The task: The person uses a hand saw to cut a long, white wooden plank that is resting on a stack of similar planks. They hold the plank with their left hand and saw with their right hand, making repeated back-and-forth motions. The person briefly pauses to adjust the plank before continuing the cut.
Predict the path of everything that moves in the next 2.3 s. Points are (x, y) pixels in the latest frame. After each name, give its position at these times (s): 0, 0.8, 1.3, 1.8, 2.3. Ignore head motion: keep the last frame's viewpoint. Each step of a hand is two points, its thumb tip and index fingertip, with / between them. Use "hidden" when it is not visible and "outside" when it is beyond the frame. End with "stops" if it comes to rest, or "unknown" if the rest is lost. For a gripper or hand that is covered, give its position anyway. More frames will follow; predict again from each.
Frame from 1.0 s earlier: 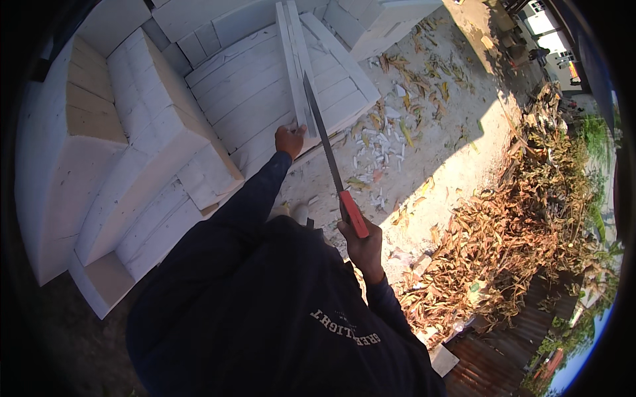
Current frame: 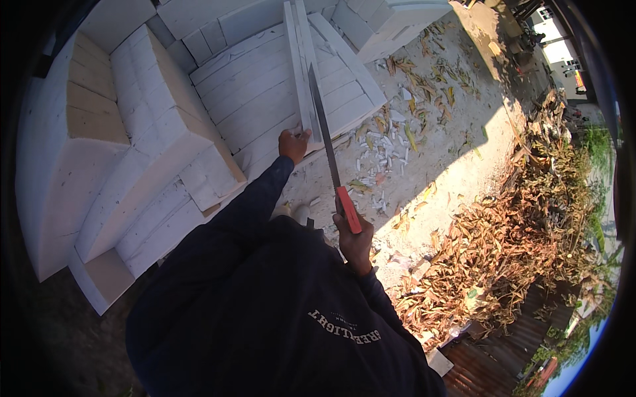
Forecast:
hand saw with red handle: (331, 159) (331, 151) (326, 137) (325, 141) (321, 142)
right hand: (336, 214)/(341, 216) (337, 210)/(341, 198) (331, 193)/(337, 187) (328, 198)/(334, 200) (321, 204)/(336, 179)

